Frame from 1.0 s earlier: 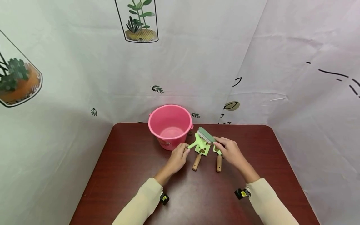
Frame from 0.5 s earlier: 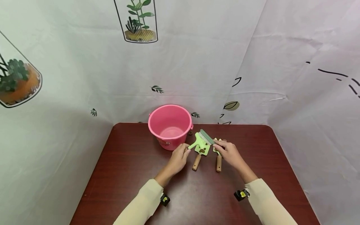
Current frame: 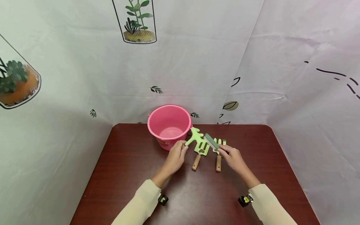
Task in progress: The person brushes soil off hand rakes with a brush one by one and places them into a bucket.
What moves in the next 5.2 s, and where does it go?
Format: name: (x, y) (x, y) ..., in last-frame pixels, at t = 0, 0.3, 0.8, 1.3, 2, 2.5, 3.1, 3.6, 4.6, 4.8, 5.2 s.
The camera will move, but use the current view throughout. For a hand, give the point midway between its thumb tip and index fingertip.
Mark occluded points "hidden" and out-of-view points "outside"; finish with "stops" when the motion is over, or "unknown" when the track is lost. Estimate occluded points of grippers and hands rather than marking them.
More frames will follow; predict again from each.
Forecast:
grey-green scrub brush: (214, 144) (218, 144) (221, 142) (224, 142) (228, 143) (230, 144) (231, 147) (231, 148) (233, 148) stops
green claw rake with wooden handle: (190, 141) (184, 135) (174, 126) (166, 123) (168, 123) (169, 124) (172, 129) (173, 134) (173, 136) (172, 136) (170, 136)
left hand: (185, 146) (180, 140) (168, 133) (159, 129) (161, 129) (163, 128) (165, 129) (168, 134) (168, 126) (171, 122) (178, 124)
right hand: (217, 148) (222, 149) (224, 146) (226, 147) (231, 148) (233, 149) (235, 152) (235, 152) (237, 153) stops

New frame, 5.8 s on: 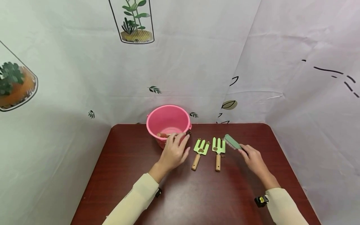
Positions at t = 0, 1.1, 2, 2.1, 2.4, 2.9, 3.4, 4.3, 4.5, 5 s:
grey-green scrub brush: (235, 144) (233, 146) (233, 146) (233, 146) (233, 147) (234, 148) (234, 148) (228, 142) (227, 140) (224, 136)
green hand fork with wooden handle: (200, 153) (200, 153) (197, 153) (196, 152) (195, 151) (194, 150) (194, 149) (196, 146) (196, 144) (195, 137)
left hand: (186, 142) (194, 162) (191, 161) (190, 160) (186, 158) (187, 155) (185, 154) (188, 148) (187, 146) (185, 141)
right hand: (239, 149) (237, 151) (237, 152) (237, 152) (237, 153) (238, 154) (237, 154) (232, 147) (231, 145) (227, 142)

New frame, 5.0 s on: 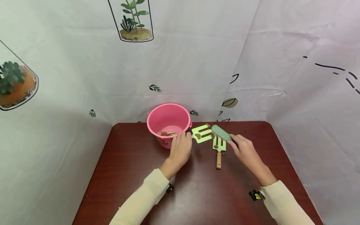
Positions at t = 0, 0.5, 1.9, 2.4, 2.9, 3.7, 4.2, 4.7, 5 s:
grey-green scrub brush: (224, 134) (210, 135) (214, 133) (219, 131) (221, 130) (206, 136) (211, 133) (216, 130) (220, 129)
right hand: (227, 140) (213, 140) (219, 139) (223, 138) (224, 136) (210, 143) (215, 140) (220, 138) (224, 136)

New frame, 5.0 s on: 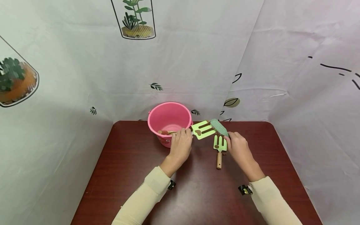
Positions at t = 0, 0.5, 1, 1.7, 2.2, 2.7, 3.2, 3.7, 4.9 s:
grey-green scrub brush: (222, 129) (226, 128) (210, 133) (211, 132) (218, 129) (222, 127) (225, 127) (207, 134) (215, 130)
right hand: (226, 136) (229, 135) (214, 139) (215, 139) (223, 136) (227, 134) (228, 134) (211, 142) (219, 138)

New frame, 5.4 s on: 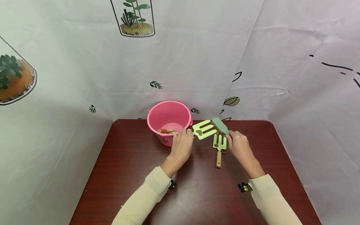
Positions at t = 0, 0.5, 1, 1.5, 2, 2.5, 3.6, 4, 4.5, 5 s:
grey-green scrub brush: (223, 128) (224, 127) (208, 134) (209, 133) (210, 132) (220, 129) (206, 134) (208, 134) (209, 133) (217, 131)
right hand: (227, 134) (228, 134) (213, 141) (214, 140) (216, 139) (225, 136) (211, 142) (213, 142) (214, 140) (222, 138)

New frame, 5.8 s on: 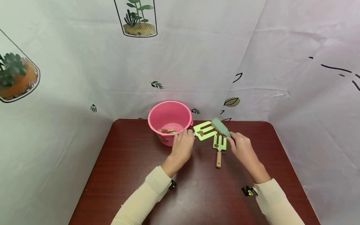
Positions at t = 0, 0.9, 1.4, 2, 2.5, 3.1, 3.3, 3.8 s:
grey-green scrub brush: (224, 129) (210, 135) (212, 133) (224, 129) (219, 130) (211, 133) (214, 132) (223, 128)
right hand: (227, 137) (215, 142) (218, 140) (229, 136) (223, 139) (217, 142) (220, 140) (228, 136)

